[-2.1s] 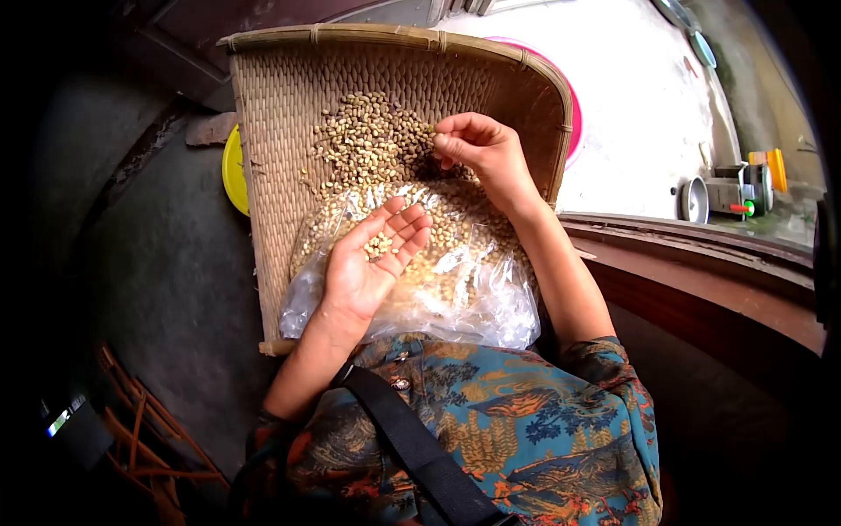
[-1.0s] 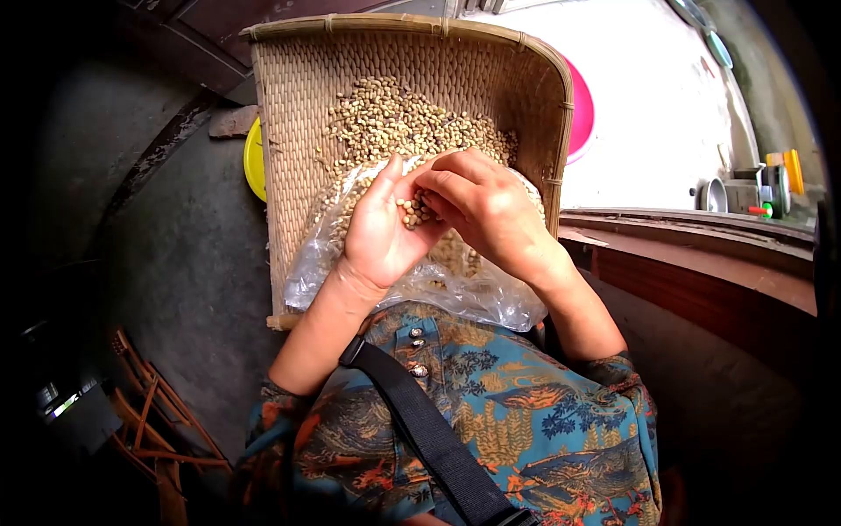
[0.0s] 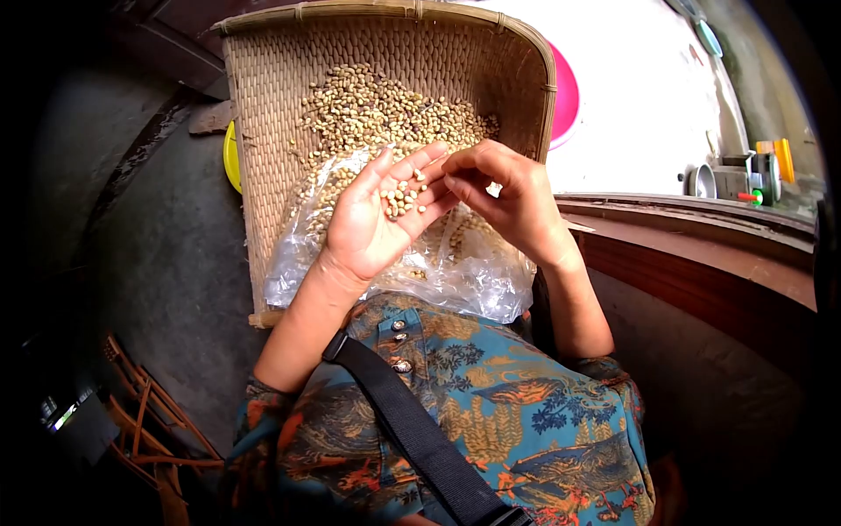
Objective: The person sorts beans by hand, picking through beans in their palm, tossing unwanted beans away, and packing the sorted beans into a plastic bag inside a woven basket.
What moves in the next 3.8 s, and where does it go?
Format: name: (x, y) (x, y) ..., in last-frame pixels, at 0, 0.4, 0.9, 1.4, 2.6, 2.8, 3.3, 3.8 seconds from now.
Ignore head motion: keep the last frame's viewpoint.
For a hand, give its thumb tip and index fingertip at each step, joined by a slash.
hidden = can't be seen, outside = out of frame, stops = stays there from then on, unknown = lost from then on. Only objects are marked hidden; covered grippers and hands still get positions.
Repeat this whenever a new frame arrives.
left hand: (384, 150)/(444, 148) (390, 152)/(436, 155) (403, 145)/(461, 145) (369, 126)/(440, 126) (380, 138)/(446, 141) (381, 138)/(446, 136) (388, 138)/(451, 137) (383, 140)/(442, 134)
right hand: (455, 183)/(453, 171) (440, 187)/(441, 174) (491, 147)/(498, 129) (455, 176)/(449, 146) (464, 173)/(465, 158) (455, 193)/(459, 176) (430, 198)/(429, 179) (428, 195)/(428, 174)

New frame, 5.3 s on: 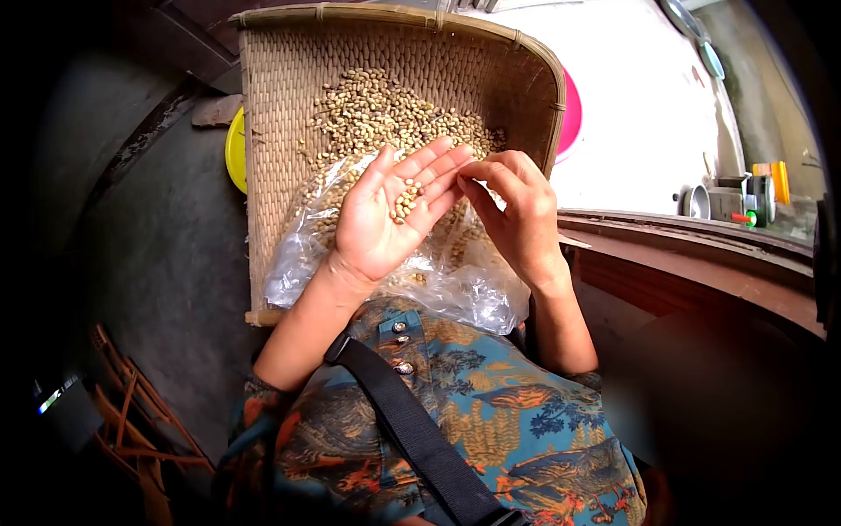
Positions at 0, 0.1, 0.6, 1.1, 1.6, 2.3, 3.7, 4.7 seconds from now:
handful of soybeans: (406, 201) (405, 201) (406, 216) (404, 212) (397, 197) (395, 215) stops
left hand: (387, 146)/(448, 141) (387, 145)/(450, 142) (384, 152)/(443, 170) (387, 149)/(449, 158) (369, 132)/(443, 135) (377, 140)/(451, 146) (371, 136)/(448, 136) (366, 135)/(450, 138)
right hand: (472, 186)/(470, 171) (456, 196)/(454, 181) (435, 208)/(425, 191) (448, 171)/(444, 154) (501, 162)/(497, 144) (419, 219)/(414, 201) (477, 177)/(481, 161) (417, 215)/(412, 201)

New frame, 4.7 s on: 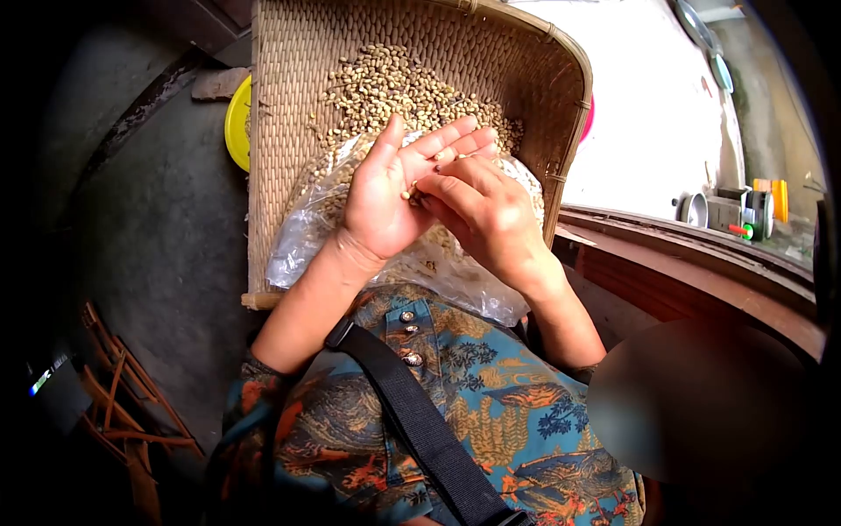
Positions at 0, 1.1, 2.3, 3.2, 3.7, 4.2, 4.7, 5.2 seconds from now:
clear plastic bag of beans: (423, 252) (423, 252) (427, 226) (448, 216) (441, 232) stops
handful of soybeans: hidden hidden hidden hidden (398, 235) (346, 259) (335, 184) (436, 105)
left hand: (390, 112)/(477, 123) (379, 111)/(463, 111) (370, 14)/(413, 4) (486, 233)/(483, 225) (404, 191)/(424, 218) (355, 201)/(357, 258) (338, 111)/(348, 152) (427, 61)/(466, 58)
right hand: (438, 200)/(435, 186) (629, 117)/(638, 98) (479, 280)/(478, 244) (520, 257)/(528, 258) (532, 179)/(530, 171) (482, 91)/(480, 91) (510, 119)/(513, 101) (512, 111)/(521, 84)

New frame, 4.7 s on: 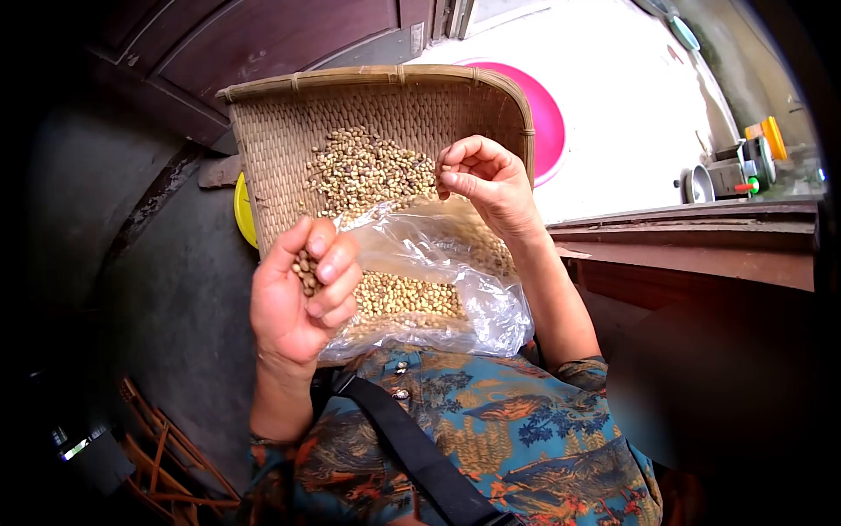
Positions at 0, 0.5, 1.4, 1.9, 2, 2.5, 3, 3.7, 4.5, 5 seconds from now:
handful of soybeans: (307, 271) (375, 188) (395, 219) (395, 223) (394, 222) (391, 221) (393, 217) (397, 219) (384, 218) (389, 213)
left hand: (300, 216)/(309, 247) (360, 153)/(387, 142) (376, 186)/(413, 168) (380, 190)/(414, 172) (378, 189)/(412, 173) (375, 190)/(405, 173) (374, 190)/(404, 170) (380, 189)/(407, 171) (364, 190)/(395, 166) (362, 181)/(405, 160)
right hand: (447, 176)/(448, 159) (453, 166)/(455, 139) (423, 223)/(424, 193) (424, 215)/(427, 194) (422, 213)/(425, 193) (426, 206)/(427, 193) (442, 186)/(441, 187) (485, 180)/(442, 178) (575, 88)/(571, 62) (424, 225)/(424, 196)

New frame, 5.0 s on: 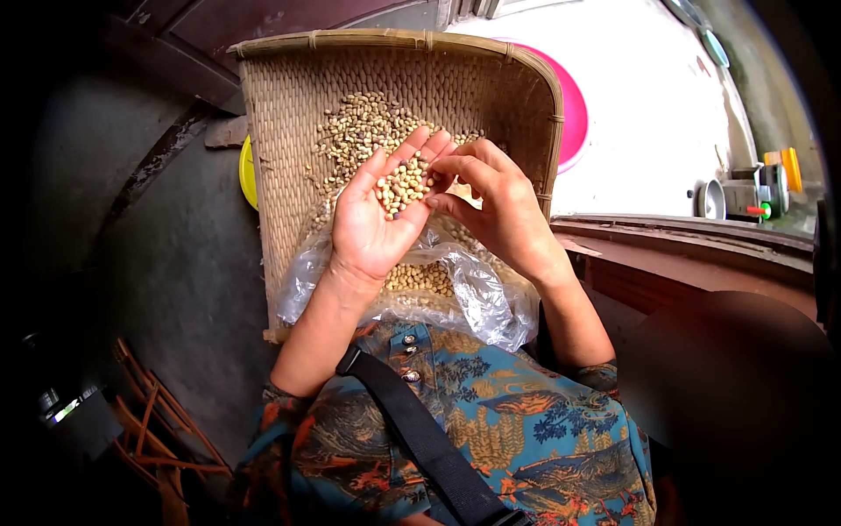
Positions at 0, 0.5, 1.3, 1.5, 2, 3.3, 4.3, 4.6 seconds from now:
handful of soybeans: (402, 185) (402, 195) (386, 206) (383, 205) (392, 189) (389, 187) (392, 187) (397, 182)
left hand: (377, 149)/(425, 130) (387, 158)/(429, 141) (381, 156)/(413, 140) (373, 162)/(404, 145) (374, 156)/(414, 135) (361, 150)/(417, 129) (371, 145)/(425, 129) (372, 145)/(424, 130)
right hand: (440, 202)/(443, 171) (424, 215)/(414, 188) (459, 136)/(404, 151) (480, 127)/(399, 145) (626, 101)/(592, 93) (434, 188)/(427, 152) (425, 206)/(421, 146) (442, 192)/(442, 136)

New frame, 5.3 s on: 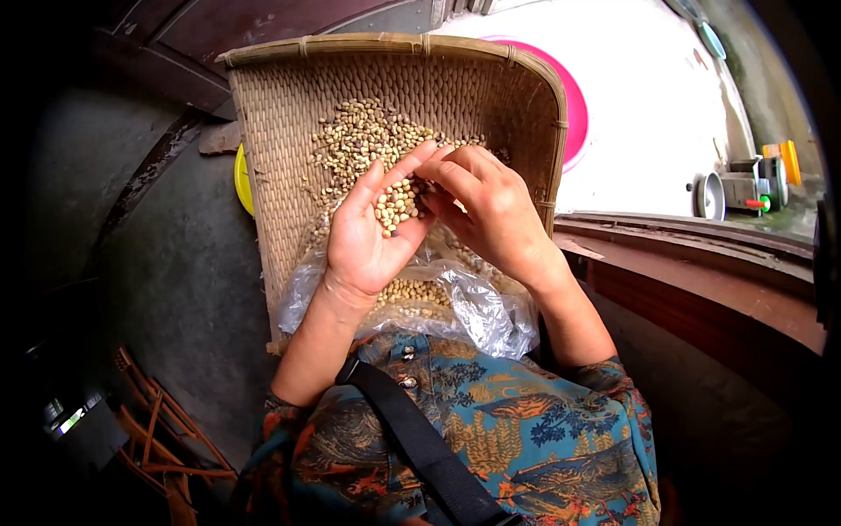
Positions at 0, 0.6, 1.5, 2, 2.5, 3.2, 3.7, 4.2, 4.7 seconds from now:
right hand: (436, 201)/(430, 173) (458, 170)/(443, 168) (495, 185)/(493, 163) (431, 207)/(420, 185) (546, 130)/(549, 119) (432, 205)/(422, 184) (431, 197)/(429, 179) (534, 145)/(518, 138) (544, 150)/(527, 135)

